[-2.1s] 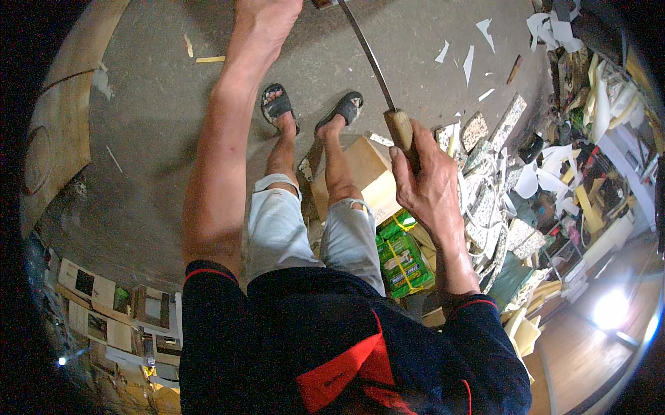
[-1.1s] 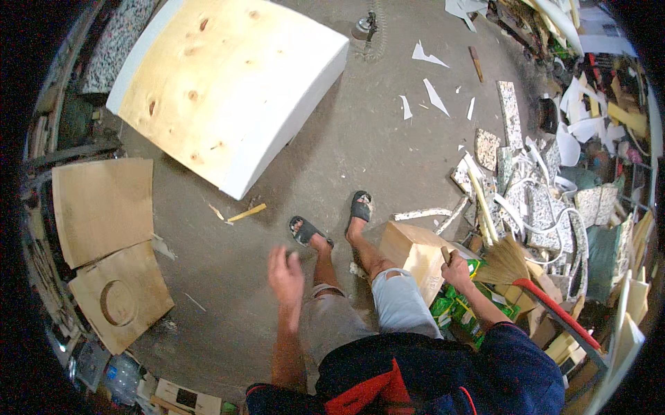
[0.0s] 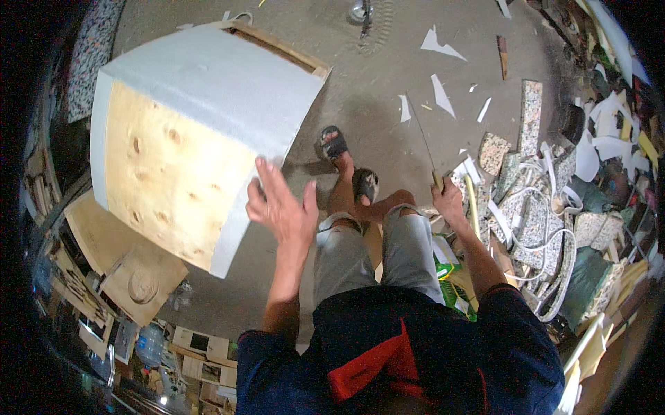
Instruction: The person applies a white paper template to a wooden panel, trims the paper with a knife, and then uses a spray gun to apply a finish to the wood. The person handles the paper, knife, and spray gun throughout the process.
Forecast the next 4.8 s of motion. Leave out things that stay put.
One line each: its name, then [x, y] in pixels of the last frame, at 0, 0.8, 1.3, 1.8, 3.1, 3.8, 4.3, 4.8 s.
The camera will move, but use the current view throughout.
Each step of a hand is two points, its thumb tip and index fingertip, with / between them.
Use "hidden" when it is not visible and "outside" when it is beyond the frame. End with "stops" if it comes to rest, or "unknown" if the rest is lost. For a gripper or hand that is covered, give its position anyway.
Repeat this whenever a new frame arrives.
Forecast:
long knife with wooden handle: [429, 156] hidden hidden outside outside outside outside [274, 91]
metal spray gun with coiled hose: [359, 13] [360, 11] outside outside outside outside stops
left hand: [310, 183]/[267, 163] [317, 187]/[258, 180] [307, 168]/[259, 171] [252, 88]/[211, 84] [440, 85]/[434, 95] [476, 120]/[470, 133] [224, 123]/[196, 122] [202, 100]/[197, 91]
right hand: [436, 188]/[440, 183] [363, 25]/[374, 23] [412, 11]/[418, 8] [473, 1]/outside outside outside outside [304, 111]/[291, 87]

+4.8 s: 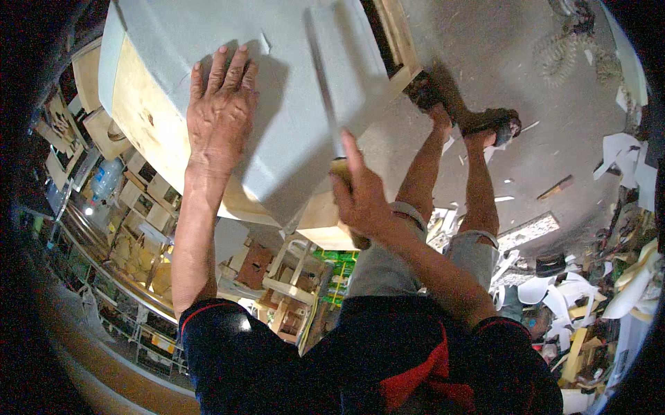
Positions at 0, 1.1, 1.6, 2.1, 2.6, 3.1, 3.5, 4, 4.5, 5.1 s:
long knife with wooden handle: [332, 124] [300, 122] [296, 127] [302, 137] [329, 156] [453, 135] [471, 134] [475, 124] [471, 124] [526, 103]
left hand: [249, 89]/[250, 64] [247, 86]/[250, 58] [243, 88]/[247, 60] [239, 89]/[247, 60] [237, 75]/[243, 49] [246, 27]/[251, 10] [242, 19]/outside [320, 128]/[305, 86] [244, 19]/outside [281, 22]/[276, 8]
right hand: [341, 178]/[351, 134] [314, 178]/[313, 135] [308, 182]/[309, 137] [317, 196]/[313, 147] [352, 220]/[349, 174] [446, 182]/[463, 144] [461, 176]/[477, 142] [467, 165]/[481, 130] [467, 156]/[479, 123] [510, 151]/[530, 124]

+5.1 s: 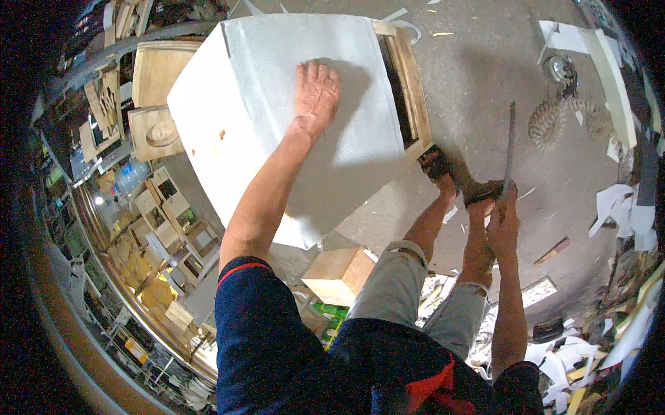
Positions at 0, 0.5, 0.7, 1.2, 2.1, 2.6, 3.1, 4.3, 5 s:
long knife with wooden handle: [509, 166] [566, 177] [586, 171] [580, 204] [570, 237] [607, 223] [588, 164] [446, 172] [609, 172]
plywood furniture frame with white covering: [296, 119] [296, 119] [296, 119] [296, 119] [296, 119] [296, 119] [296, 119] [336, 131] [459, 116]
metal spray gun with coiled hose: [560, 72] [560, 72] [560, 72] [561, 78] [601, 173] stops
left hand: [333, 91]/[330, 79] [419, 198]/[417, 193] [410, 200]/[404, 199] [467, 246]/[454, 232] [447, 206]/[440, 201] [469, 206]/[460, 196] [391, 218]/[387, 219] [220, 223]/[226, 229] [316, 167]/[338, 151]
right hand: [495, 207]/[512, 184] [548, 205]/[557, 200] [578, 164]/[581, 168] [559, 93]/[565, 95] [595, 195]/[594, 204] [602, 210]/[595, 212] [577, 154]/[582, 149] [421, 173]/[437, 170] [570, 190]/[577, 182]

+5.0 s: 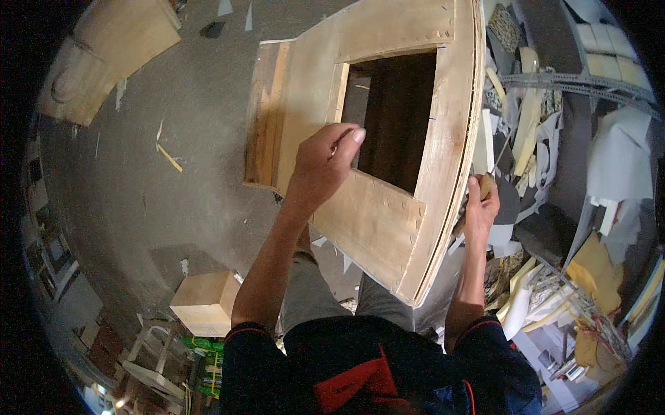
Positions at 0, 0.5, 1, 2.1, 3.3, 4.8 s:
long knife with wooden handle: [494, 169] [493, 209] [466, 206] [441, 191] [455, 185] [559, 253]
plywood furniture frame with white covering: [379, 145] [391, 131] [366, 120] [303, 103] [364, 68] [404, 133]
left hand: [360, 133]/[360, 131] [435, 72]/[445, 93] [314, 87]/[338, 74] [226, 6]/[225, 13] [380, 3]/[384, 12] [400, 175]/[393, 173]
right hand: [473, 178]/[474, 177] [469, 218]/[468, 221] [451, 207]/[442, 211] [437, 186]/[431, 191] [445, 196]/[443, 200] [545, 257]/[548, 261]

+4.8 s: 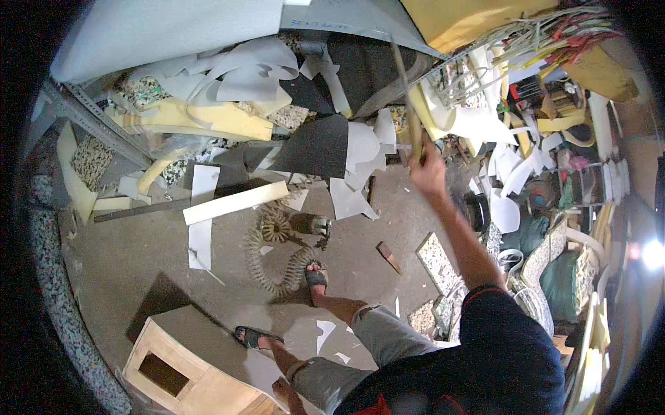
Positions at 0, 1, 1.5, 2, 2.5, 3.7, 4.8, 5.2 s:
metal spray gun with coiled hose: [314, 226] [314, 226] [319, 224] [266, 327] [284, 406] [278, 411] outside outside
left hand: [278, 373]/[277, 372] [348, 358]/[333, 364] [361, 357]/[343, 365] [350, 348]/[334, 358] [350, 321]/[345, 336] [351, 306]/[356, 316] [294, 314]/[298, 329] [286, 329]/[291, 340]
right hand: [409, 154]/[419, 138] [347, 252]/[353, 241] [332, 217]/[331, 220] [287, 318]/[279, 307] [282, 396]/[269, 398] [281, 408]/[274, 402] outside outside

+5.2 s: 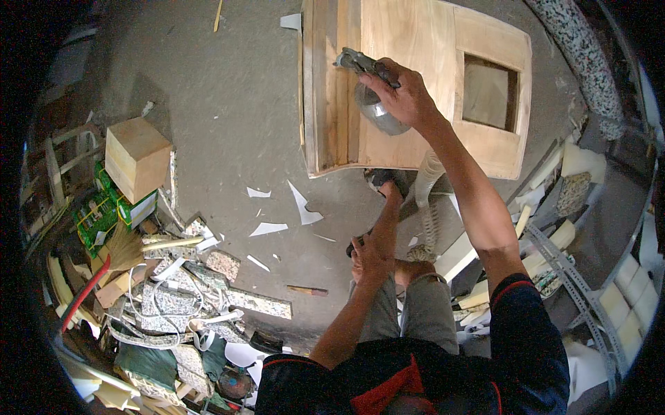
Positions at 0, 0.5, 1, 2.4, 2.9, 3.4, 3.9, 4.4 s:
metal spray gun with coiled hose: [376, 93] [373, 42] [376, 28] [411, 32] [421, 112] [418, 177] [401, 197] [433, 193]
left hand: [386, 258]/[364, 237] [385, 250]/[363, 231] [389, 251]/[367, 229] [413, 253]/[384, 239] [439, 252]/[408, 240] [452, 252]/[420, 246] [448, 258]/[416, 255] [450, 259]/[419, 254]
right hand: [361, 80]/[371, 77] [361, 17]/[370, 23] outside/[382, 15] [386, 7]/[391, 13] [406, 102]/[410, 96] [413, 172]/[413, 163] [395, 175]/[400, 180] [423, 173]/[427, 177]

